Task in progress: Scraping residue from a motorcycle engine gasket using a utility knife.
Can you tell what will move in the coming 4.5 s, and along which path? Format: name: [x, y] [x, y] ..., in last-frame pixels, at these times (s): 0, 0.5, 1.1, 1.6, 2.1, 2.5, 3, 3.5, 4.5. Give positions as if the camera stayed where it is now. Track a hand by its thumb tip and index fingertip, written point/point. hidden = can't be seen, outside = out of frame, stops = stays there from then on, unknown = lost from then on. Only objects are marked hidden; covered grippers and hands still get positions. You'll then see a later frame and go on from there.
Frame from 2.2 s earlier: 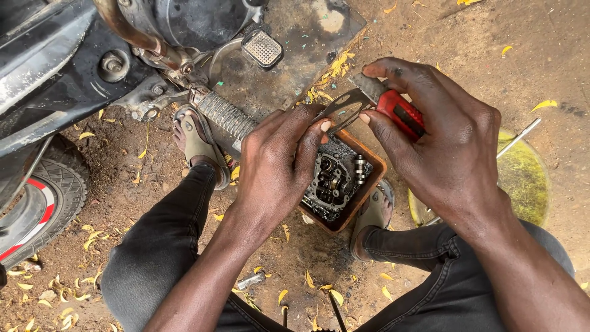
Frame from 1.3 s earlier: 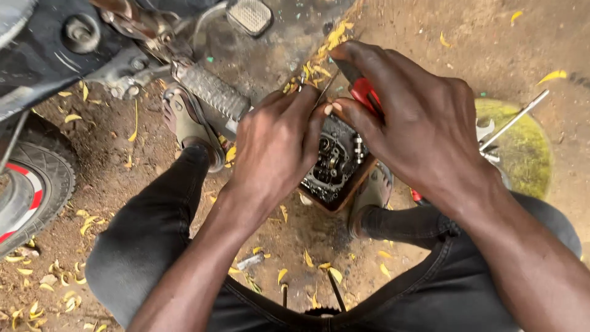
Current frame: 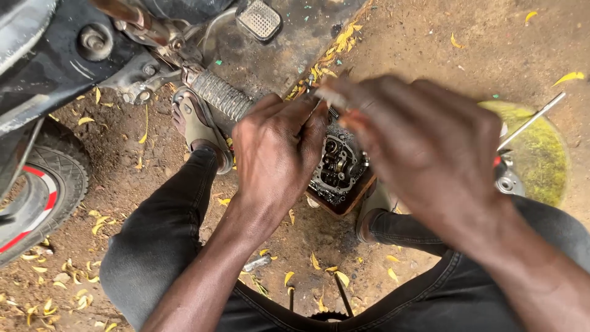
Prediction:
metal engine gasket: [317, 97] [350, 100] [285, 87] [262, 81] [260, 83] [259, 84] [258, 85] [257, 88] [273, 91]
red utility knife: [360, 115] [424, 65] [426, 80] [412, 98] [397, 113] [403, 111] [384, 132] [384, 143] [411, 129]
left hand: [318, 106]/[321, 98] [330, 107]/[338, 84] [331, 115]/[324, 106] [315, 125]/[305, 133] [308, 129]/[300, 127] [307, 127]/[296, 130] [298, 141]/[291, 140] [292, 140]/[282, 137] [307, 143]/[300, 140]
right hand: [346, 112]/[349, 78] [377, 75]/[397, 15] [372, 92]/[401, 56] [370, 96]/[385, 78] [369, 105]/[381, 92] [366, 112]/[379, 90] [358, 122]/[370, 108] [349, 125]/[362, 115] [352, 136]/[342, 116]

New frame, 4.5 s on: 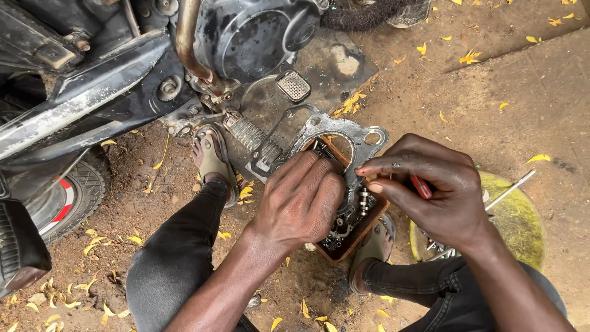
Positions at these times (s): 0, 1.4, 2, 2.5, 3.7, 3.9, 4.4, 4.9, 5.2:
metal engine gasket: [313, 144] [301, 132] [308, 131] [306, 129] [335, 156] [338, 159] [355, 164] [346, 158] [355, 167]
red utility knife: [420, 186] [433, 159] [435, 174] [504, 207] [374, 181] [367, 183] [390, 180] [385, 179] [436, 186]
left hand: [335, 187]/[332, 185] [361, 194]/[337, 196] [345, 200]/[330, 198] [341, 200]/[329, 191] [339, 174]/[328, 181] [341, 173]/[330, 179] [347, 171]/[350, 164] [344, 162]/[345, 162] [331, 155]/[344, 162]
right hand: [372, 186]/[366, 169] [401, 146]/[413, 140] [389, 163]/[398, 161] [365, 195]/[374, 188] [376, 157]/[387, 145] [364, 167]/[372, 158] [386, 141]/[398, 131] [378, 142]/[388, 134] [438, 132]/[448, 119]

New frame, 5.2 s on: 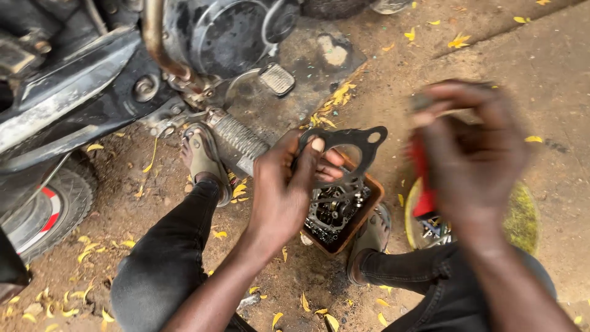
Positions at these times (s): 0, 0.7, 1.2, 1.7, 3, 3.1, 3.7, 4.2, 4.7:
metal engine gasket: [339, 155] [320, 236] [325, 236] [325, 244] [325, 247] [325, 247] [325, 256] stops
red utility knife: [422, 171] [465, 174] [449, 175] [455, 180] [446, 185] [445, 181] [437, 174] [411, 163] [397, 162]
left hand: [314, 143]/[328, 150] [333, 187]/[343, 196] [335, 189]/[345, 198] [337, 191]/[337, 208] [337, 188]/[332, 215] [338, 187]/[334, 219] [339, 185]/[331, 229] [340, 188]/[330, 232] [339, 185]/[326, 221]
right hand: [423, 114]/[432, 100] [395, 238]/[390, 224] [385, 234]/[367, 217] [385, 224]/[375, 213] [373, 221]/[372, 210] [370, 217]/[370, 207] [378, 230]/[384, 220] [374, 229]/[381, 217] [390, 226]/[393, 220]

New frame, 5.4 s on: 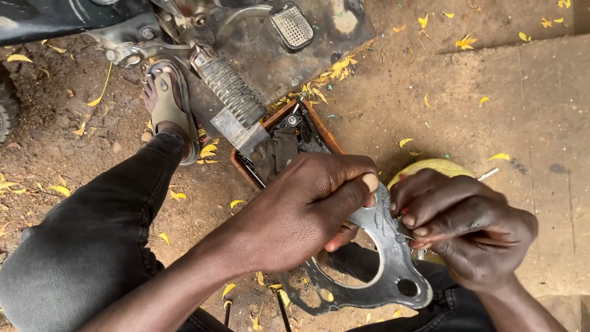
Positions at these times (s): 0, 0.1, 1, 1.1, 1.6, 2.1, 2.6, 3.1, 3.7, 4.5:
metal engine gasket: [354, 261] [359, 261] [363, 262] [365, 257] [364, 257] [362, 254] [362, 253] [359, 250] [352, 244] [391, 187]
red utility knife: [406, 214] [408, 210] [431, 174] [429, 161] [432, 162] hidden hidden hidden hidden [479, 230]
left hand: [371, 183]/[349, 217] [370, 184]/[356, 217] [370, 189]/[362, 219] [368, 183]/[358, 215] [359, 180]/[356, 214] [356, 177]/[355, 209] [355, 174]/[356, 205] [354, 171]/[353, 201] [352, 162]/[346, 198] [379, 157]/[386, 160]
right hand: [415, 235]/[418, 228] [413, 229]/[418, 221] [421, 230]/[423, 222] [417, 226]/[421, 219] [413, 220]/[416, 212] [404, 213]/[411, 207] [403, 207]/[411, 204] [399, 201]/[407, 196] [402, 194]/[408, 189] [499, 160]/[504, 147]

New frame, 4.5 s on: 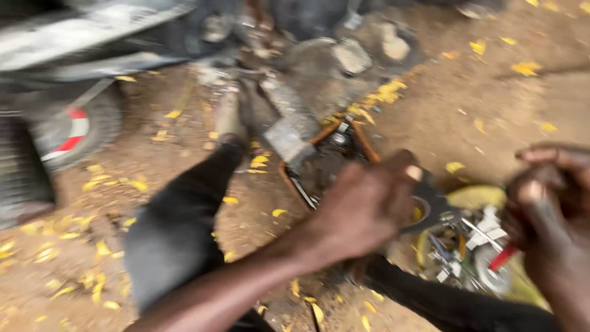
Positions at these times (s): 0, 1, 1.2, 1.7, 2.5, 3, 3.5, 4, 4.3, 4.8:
metal engine gasket: [415, 210] [354, 163] [358, 164] [343, 150] [382, 176] [392, 174] [396, 175] stops
red utility knife: [502, 256] [439, 250] [452, 218] [447, 228] [438, 244] [440, 238] [438, 247] [449, 239] [445, 240] [429, 246]
left hand: [404, 183]/[410, 187] [393, 217]/[390, 186] [399, 224]/[400, 194] [393, 201]/[384, 171] [385, 187]/[388, 175] [372, 179]/[377, 170] [386, 201]/[395, 180] [383, 207]/[390, 187] [384, 208]/[391, 189] [385, 210]/[389, 193]
right hand: [520, 190]/[526, 179] [417, 203]/[409, 191] [410, 204]/[413, 206] [410, 213]/[404, 211] [433, 185]/[405, 169] [451, 176]/[418, 177] [430, 193]/[430, 185] [433, 195]/[433, 188] [430, 202]/[430, 193] [424, 208]/[423, 202]

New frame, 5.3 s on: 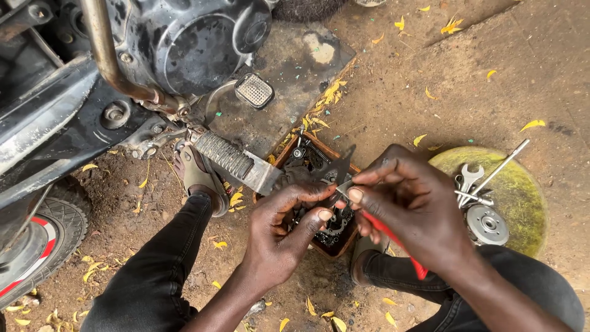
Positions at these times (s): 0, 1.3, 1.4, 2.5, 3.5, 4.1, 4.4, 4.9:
metal engine gasket: [332, 178] [315, 185] [313, 184] [290, 177] [291, 175] [282, 170] [275, 170] [280, 168]
red utility knife: [387, 232] [372, 185] [371, 181] [454, 162] [377, 223] [360, 216] [371, 194] [363, 182]
left hand: [327, 211]/[330, 195] [336, 211]/[335, 192] [333, 210]/[331, 190] [337, 214]/[328, 197] [343, 222]/[335, 193] [335, 213]/[326, 193] [336, 207]/[321, 178] [326, 218]/[330, 174]
right hand: [364, 189]/[362, 185] [365, 195]/[376, 213] [376, 188]/[383, 196] [379, 200]/[382, 199] [375, 188]/[373, 174] [370, 196]/[378, 183] [381, 194]/[383, 181] [365, 187]/[369, 181]

